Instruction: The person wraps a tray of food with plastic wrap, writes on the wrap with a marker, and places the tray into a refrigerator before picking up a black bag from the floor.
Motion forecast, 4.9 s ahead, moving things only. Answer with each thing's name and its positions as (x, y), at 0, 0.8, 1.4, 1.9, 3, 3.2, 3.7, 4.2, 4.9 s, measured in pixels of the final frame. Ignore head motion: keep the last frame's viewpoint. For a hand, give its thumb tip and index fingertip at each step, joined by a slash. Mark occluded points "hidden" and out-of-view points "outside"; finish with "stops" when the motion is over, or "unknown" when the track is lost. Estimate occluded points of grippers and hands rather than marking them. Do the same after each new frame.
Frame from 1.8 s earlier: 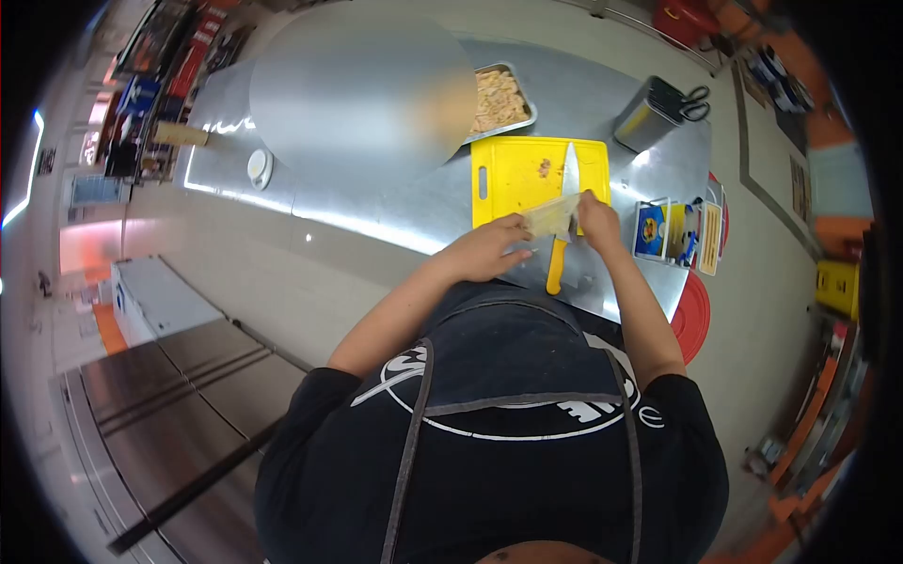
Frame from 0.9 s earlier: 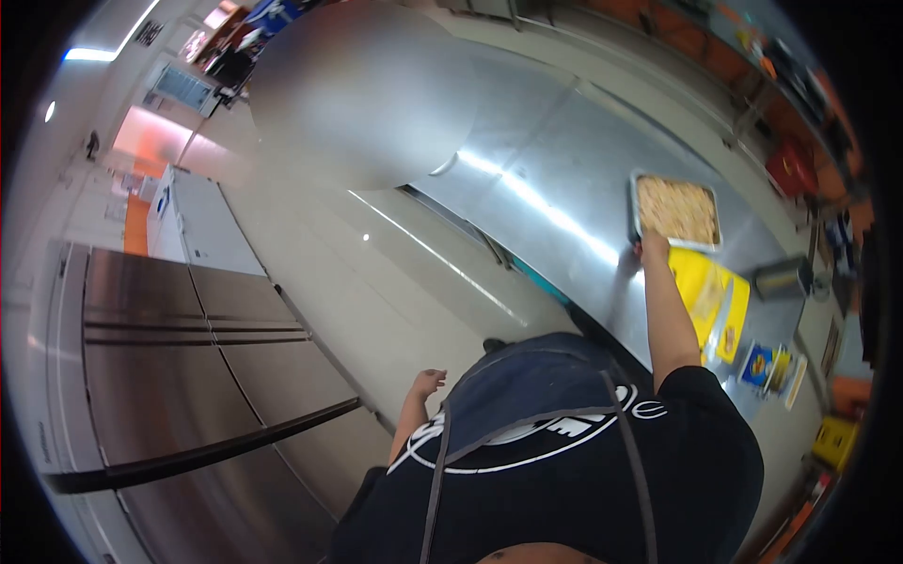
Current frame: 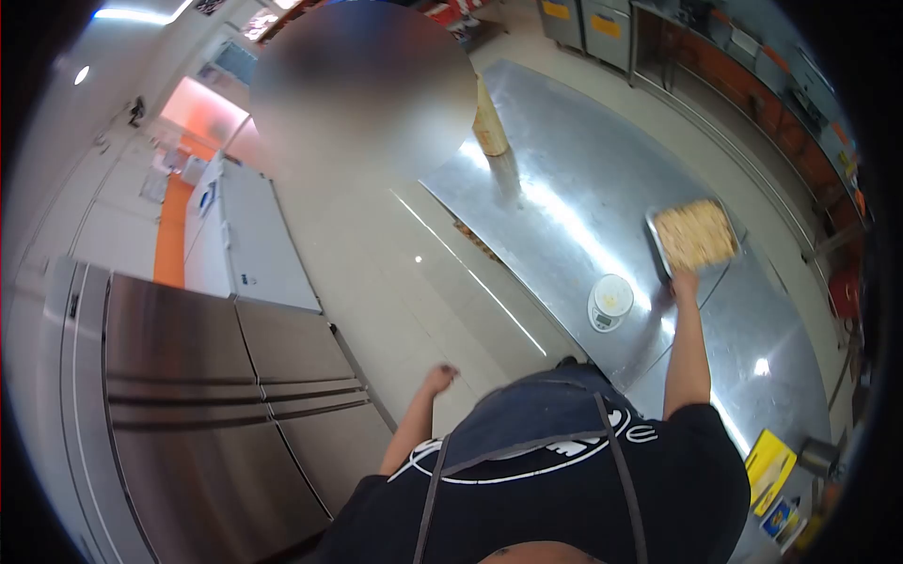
metal tray of food: (694, 235) (557, 189) stops
roll of plastic wrap: (487, 118) (509, 94) (464, 95) (436, 102) (522, 114) (573, 108) (603, 126) (588, 129) (588, 120)
left hand: (455, 371)/(455, 372) (493, 79)/(496, 63) (420, 64)/(422, 61) (388, 81)/(393, 80) (480, 73)/(487, 71) (532, 69)/(538, 69) (564, 96)/(567, 96) (552, 107)/(555, 110) (579, 104)/(576, 102)
right hand: (675, 265)/(675, 272) (576, 191)/(590, 197) (492, 108)/(505, 99) (472, 93)/(476, 92) (576, 96)/(579, 100) (616, 96)/(619, 100) (639, 133)/(648, 128) (628, 121)/(630, 124) (628, 103)/(628, 106)

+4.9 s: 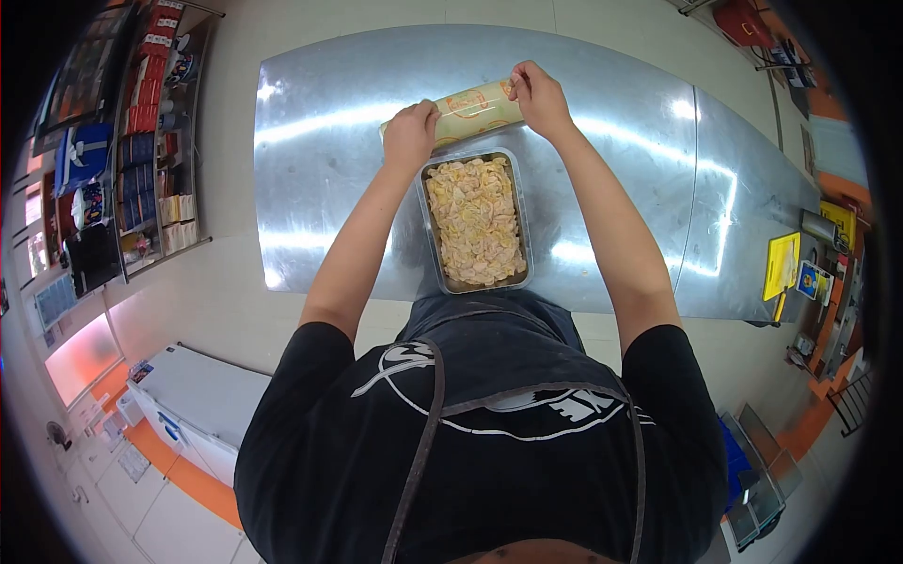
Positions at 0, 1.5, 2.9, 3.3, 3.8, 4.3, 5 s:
left hand: (439, 115)/(431, 112) (371, 129)/(385, 114) (342, 60)/(339, 65) (307, 47)/(303, 56) unknown
right hand: (517, 76)/(515, 77) (519, 97)/(520, 96) (568, 4)/(562, 6) outside unknown

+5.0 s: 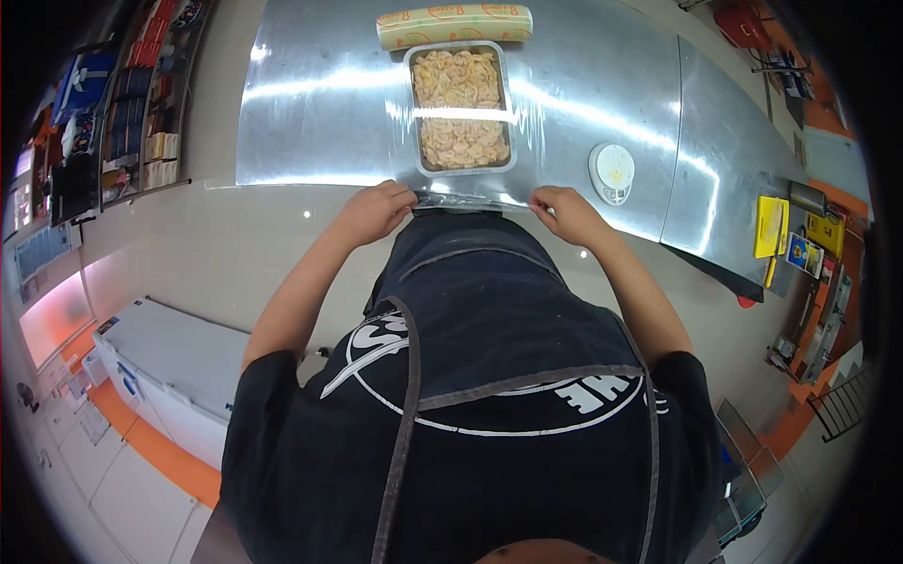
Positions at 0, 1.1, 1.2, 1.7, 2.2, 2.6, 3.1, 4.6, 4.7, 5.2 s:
left hand: (407, 209)/(408, 205) (412, 167)/(413, 164) (413, 161)/(414, 159) (412, 141)/(412, 146) (407, 143)/(408, 141) (409, 144)/(408, 145) (410, 104)/(407, 112) (404, 84)/(402, 87) (402, 85)/(402, 87) (404, 61)/(402, 68)
right hand: (535, 209)/(537, 206) (521, 147)/(519, 146) (517, 144)/(515, 144) (515, 136)/(517, 139) (513, 135)/(512, 137) (510, 132)/(510, 133) (510, 102)/(510, 108) (510, 81)/(509, 86) (508, 80)/(507, 83) (506, 62)/(509, 69)

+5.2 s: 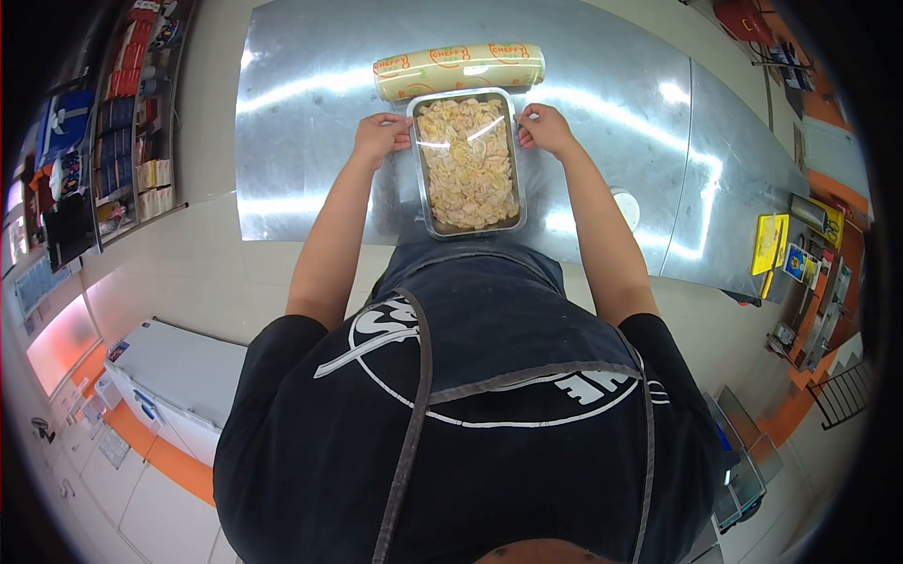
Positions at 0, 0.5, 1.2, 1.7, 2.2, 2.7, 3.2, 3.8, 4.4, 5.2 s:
left hand: (407, 120)/(406, 125) (400, 117)/(399, 120) (404, 101)/(402, 108) (404, 104)/(406, 112) (399, 106)/(408, 116) (405, 112)/(412, 122) (395, 105)/(419, 110) (414, 109)/(422, 116) (415, 110)/(427, 117) (410, 109)/(421, 125)
right hand: (517, 117)/(519, 122) (515, 110)/(515, 114) (512, 97)/(515, 101) (515, 99)/(518, 105) (523, 95)/(508, 99) (521, 102)/(514, 105) (529, 104)/(515, 109) (386, 91)/(415, 102) (395, 104)/(387, 105) (375, 88)/(402, 92)

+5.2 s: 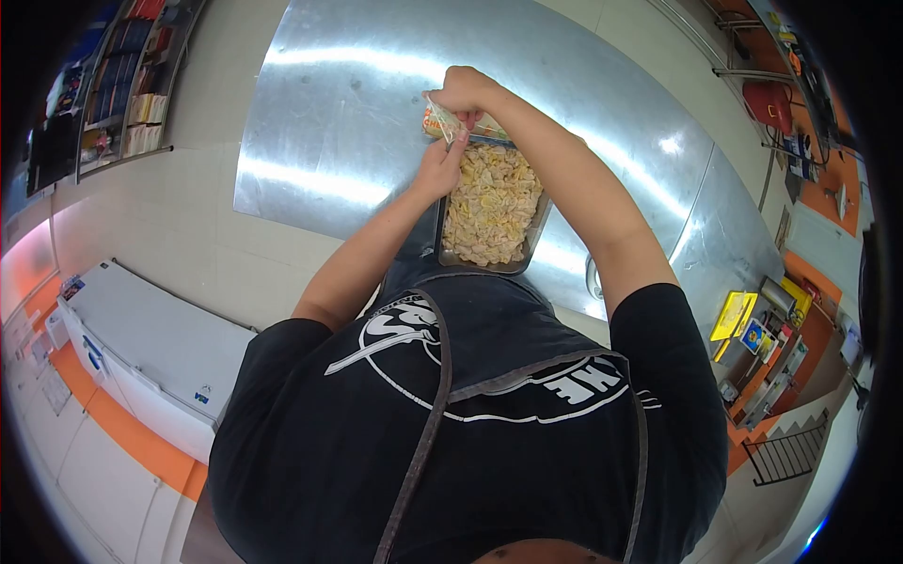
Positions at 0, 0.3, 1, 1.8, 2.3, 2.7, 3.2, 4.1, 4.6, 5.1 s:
roll of plastic wrap: (497, 124) (497, 124) (496, 121) (527, 112) (657, 118) (652, 159) stops
left hand: (465, 134)/(466, 151) (464, 134)/(466, 153) (463, 136)/(470, 146) (459, 137)/(469, 142) (446, 135)/(453, 147) (449, 131)/(457, 140) (444, 133)/(452, 140) (432, 137)/(445, 149) (424, 139)/(440, 150) (427, 137)/(438, 146)
right hand: (433, 98)/(458, 112) (445, 91)/(452, 105) (461, 76)/(462, 70) (497, 97)/(532, 78) (661, 99)/(687, 108) (635, 167)/(668, 168) (563, 159)/(573, 156) (574, 143)/(565, 149) (584, 119)/(570, 141) (533, 146)/(532, 154)

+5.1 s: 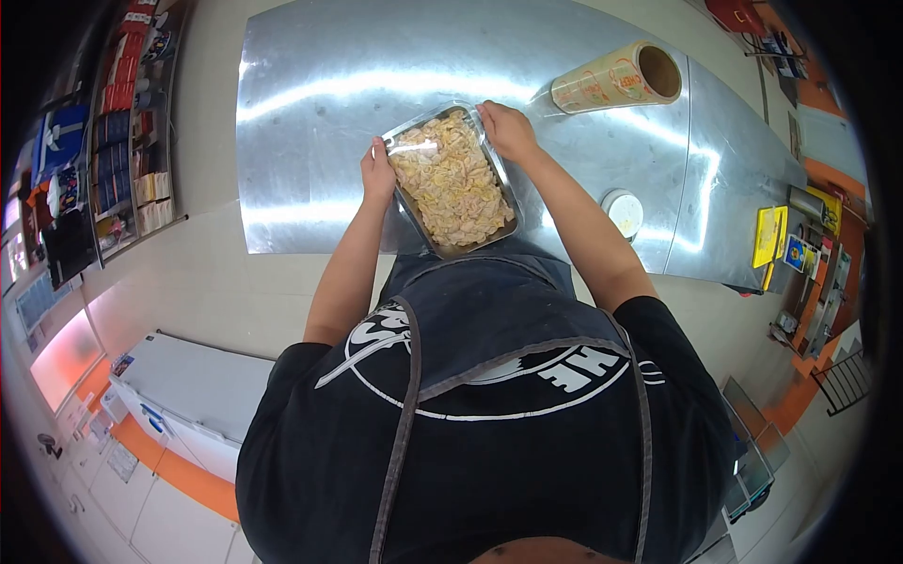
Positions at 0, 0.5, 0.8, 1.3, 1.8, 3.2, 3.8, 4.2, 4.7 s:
metal tray of food: (451, 180) (454, 179) (456, 178) (456, 179) (459, 186) (378, 261) (236, 409) (201, 397) (170, 407)
left hand: (377, 137)/(395, 143) (385, 129)/(404, 138) (386, 126)/(408, 136) (382, 130)/(407, 137) (396, 143)/(388, 149) (339, 331)/(358, 298) (264, 433)/(264, 416) (226, 418)/(225, 403) (184, 430)/(185, 420)
right hand: (477, 111)/(483, 119) (492, 95)/(495, 109) (480, 100)/(471, 106) (493, 137)/(492, 135) (519, 210)/(516, 205) (443, 285)/(435, 278) (263, 409)/(259, 403) (173, 384)/(166, 369) (143, 394)/(147, 392)

